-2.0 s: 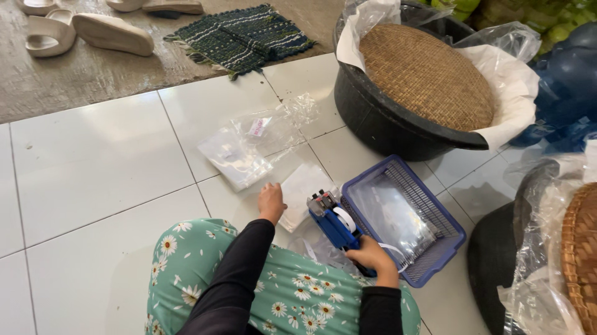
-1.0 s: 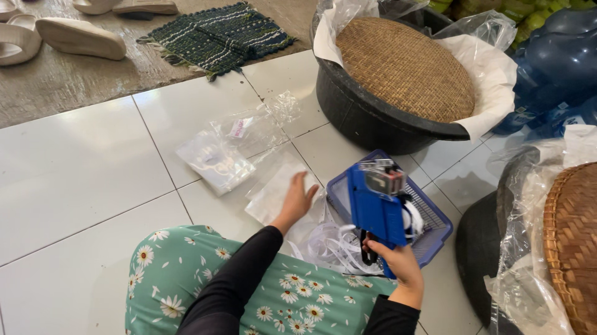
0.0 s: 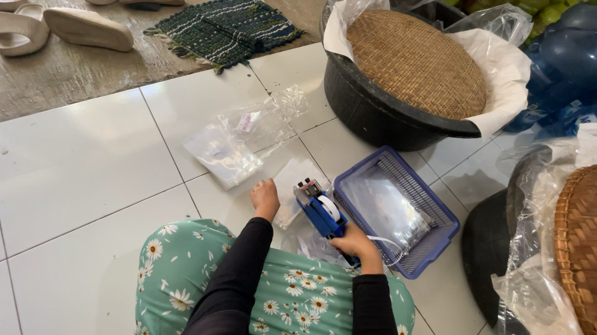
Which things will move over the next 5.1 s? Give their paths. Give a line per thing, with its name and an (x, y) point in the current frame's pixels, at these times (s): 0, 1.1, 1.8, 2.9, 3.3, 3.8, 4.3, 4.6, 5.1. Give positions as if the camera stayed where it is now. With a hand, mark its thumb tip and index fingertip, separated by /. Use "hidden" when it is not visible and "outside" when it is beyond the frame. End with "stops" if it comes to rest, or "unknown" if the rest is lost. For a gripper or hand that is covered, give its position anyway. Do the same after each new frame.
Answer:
blue price label gun: (323, 212) (390, 201) (329, 203) (351, 216) (386, 201) (393, 199) (356, 197) (335, 204) (315, 201)
small clear plastic bag: (295, 189) (350, 188) (389, 207) (389, 207) hidden hidden hidden hidden hidden
small clear plastic bag: hidden hidden (288, 191) (296, 183) (345, 183) (367, 195) (393, 209) stops
left hand: (274, 198)/(270, 182) (335, 175)/(332, 175) (267, 179)/(269, 179) (275, 173)/(275, 171) (336, 175)/(332, 176) (353, 305)/(362, 280) (330, 276)/(327, 259) (269, 179)/(262, 175) (274, 206)/(267, 190)
right hand: (332, 242)/(338, 234) (378, 238)/(377, 228) (333, 236)/(336, 232) (361, 250)/(363, 235) (374, 238)/(373, 228) (377, 234)/(374, 225) (352, 234)/(352, 224) (340, 236)/(343, 226) (324, 232)/(328, 223)

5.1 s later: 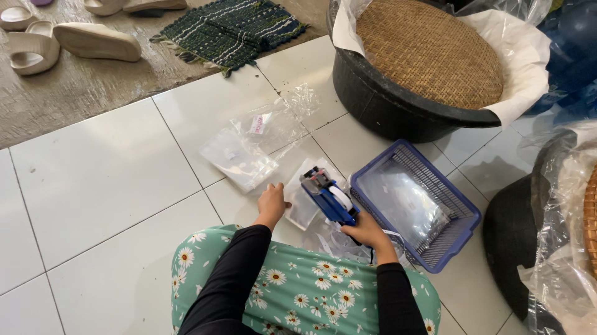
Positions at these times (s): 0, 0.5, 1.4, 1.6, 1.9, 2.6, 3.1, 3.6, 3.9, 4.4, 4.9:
blue price label gun: (330, 198) (339, 216) (354, 207) (360, 204) (372, 198) (343, 199) (332, 202) (369, 209) (414, 199) (415, 197) (344, 193)
small clear plastic bag: (302, 194) (309, 188) (391, 179) (412, 201) (412, 201) (412, 201) (412, 201) (412, 201) hidden hidden hidden
small clear plastic bag: hidden hidden hidden hidden (305, 193) (305, 193) (305, 193) (311, 187) (331, 179) (414, 206) (414, 206)
left hand: (289, 205)/(281, 189) (289, 203)/(279, 191) (335, 187)/(337, 183) (353, 188)/(356, 182) (306, 184)/(300, 171) (290, 198)/(279, 184) (289, 196)/(285, 183) (284, 177)/(282, 178) (301, 166)/(301, 179) (351, 173)/(340, 154) (289, 201)/(282, 184)
right hand: (341, 228)/(344, 219) (355, 245)/(360, 235) (356, 248)/(349, 234) (360, 246)/(355, 230) (370, 236)/(368, 225) (352, 231)/(354, 227) (347, 231)/(352, 219) (379, 244)/(386, 237) (405, 236)/(403, 221) (402, 235)/(397, 222) (355, 225)/(359, 215)

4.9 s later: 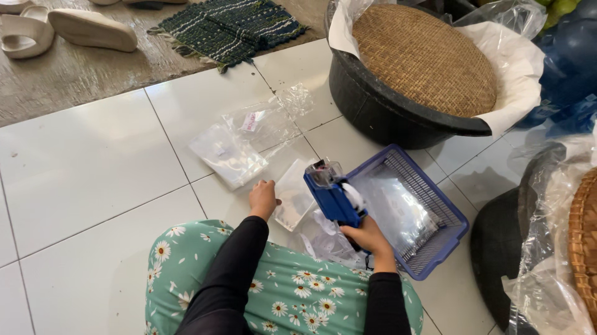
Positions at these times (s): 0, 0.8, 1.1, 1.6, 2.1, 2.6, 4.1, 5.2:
blue price label gun: (335, 196) (339, 220) (373, 210) (404, 214) (346, 199) (319, 197) (414, 214) (329, 199)
small clear plastic bag: (294, 194) (301, 190) (300, 187) (365, 176) (397, 207) (397, 207) hidden hidden
small clear plastic bag: hidden hidden hidden hidden (295, 192) (295, 192) (325, 172) (395, 209)
left hand: (279, 201)/(273, 184) (280, 198)/(271, 185) (271, 177)/(270, 177) (341, 176)/(344, 170) (281, 198)/(269, 185) (283, 200)/(272, 186) (292, 173)/(298, 165) (277, 197)/(271, 186)
right hand: (344, 229)/(348, 219) (358, 250)/(362, 239) (379, 245)/(380, 236) (400, 252)/(397, 240) (353, 228)/(356, 225) (331, 228)/(336, 221) (400, 251)/(399, 236) (339, 232)/(342, 224)

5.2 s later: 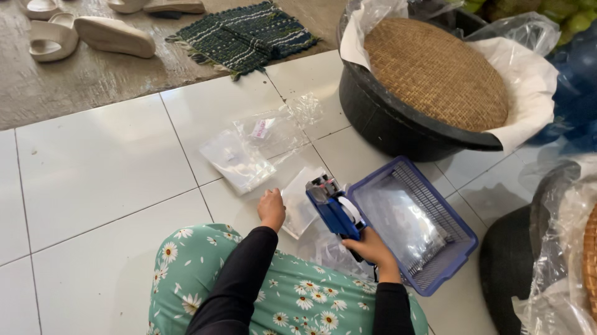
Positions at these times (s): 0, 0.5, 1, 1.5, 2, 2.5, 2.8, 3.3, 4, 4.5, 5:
blue price label gun: (335, 208) (334, 220) (403, 226) (405, 231) (375, 235) (360, 231) (346, 215) (333, 218) (325, 222) (357, 240) (384, 265)
small clear plastic bag: (299, 201) (303, 198) (332, 188) (402, 221) (402, 221) (402, 221) (402, 221) (402, 221) (402, 221) (402, 221) hidden
small clear plastic bag: hidden hidden hidden hidden (302, 201) (299, 199) (297, 199) (303, 199) (303, 199) (307, 201) (330, 199)
left hand: (283, 204)/(277, 193) (284, 206)/(276, 194) (303, 180)/(306, 181) (333, 195)/(327, 173) (305, 229)/(278, 235) (291, 226)/(270, 216) (286, 224)/(272, 210) (290, 210)/(264, 196) (296, 218)/(292, 191) (285, 203)/(278, 198) (297, 193)/(300, 186)
right hand: (344, 242)/(347, 234) (346, 253)/(351, 243) (395, 269)/(394, 252) (389, 276)/(376, 257) (367, 272)/(358, 261) (353, 269)/(346, 259) (335, 247)/(338, 246) (325, 243)/(329, 245) (328, 252)/(337, 248) (357, 275)/(367, 260) (378, 312)/(360, 301)

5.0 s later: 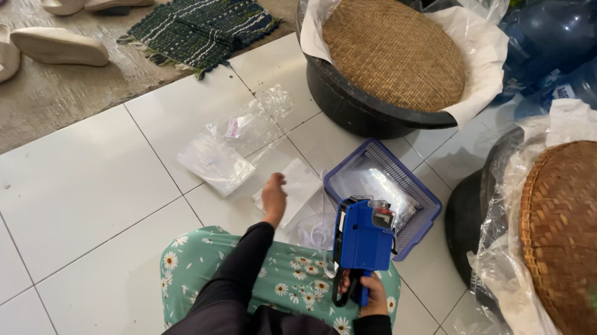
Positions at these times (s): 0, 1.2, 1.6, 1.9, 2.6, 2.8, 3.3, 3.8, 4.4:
blue price label gun: (365, 238) (352, 232) (324, 198) (311, 203) (319, 218) (330, 207) (373, 214) (385, 215) (314, 202)
small clear plastic bag: (310, 186) (376, 196) (376, 196) (376, 196) (376, 196) (376, 196) hidden hidden hidden
small clear plastic bag: hidden hidden (287, 189) (287, 189) (287, 189) (286, 191) (289, 184) (350, 182) (375, 198)
left hand: (280, 183)/(282, 176) (318, 186)/(311, 172) (287, 208)/(261, 179) (295, 226)/(271, 187) (295, 222)/(269, 185) (279, 209)/(258, 188) (260, 180)/(263, 173) (331, 181)/(322, 172) (297, 225)/(266, 186)
right hand: (363, 279)/(347, 271) (351, 275)/(337, 267) (328, 229)/(334, 225) (318, 232)/(327, 229) (332, 247)/(336, 236) (329, 239)/(331, 230) (354, 248)/(349, 238) (364, 246)/(357, 236) (319, 232)/(327, 233)

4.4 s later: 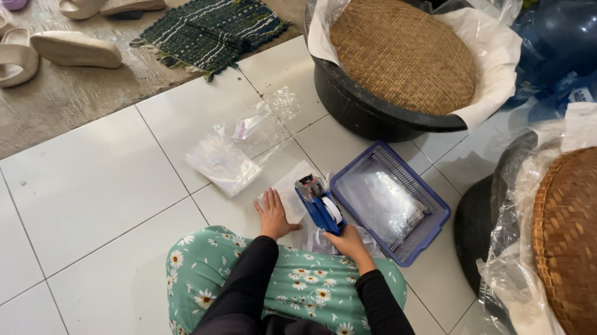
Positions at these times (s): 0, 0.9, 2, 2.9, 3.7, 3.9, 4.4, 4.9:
blue price label gun: (320, 205) (325, 218) (344, 211) (349, 207) (395, 224) (350, 207) (320, 204) (311, 200)
small clear plastic bag: hidden hidden (296, 187) (291, 190) (383, 202) stops
left hand: (303, 227)/(272, 187) (300, 225)/(274, 189) (305, 210)/(294, 184) (260, 186)/(265, 183) (322, 187)/(307, 163) (292, 221)/(266, 175) (300, 228)/(274, 188) (300, 227)/(274, 189)
right hand: (324, 234)/(332, 235) (336, 246)/(342, 238) (344, 242)/(346, 237) (344, 237)/(345, 232) (377, 259)/(377, 248) (351, 241)/(352, 235) (323, 231)/(328, 228) (323, 227)/(327, 221)

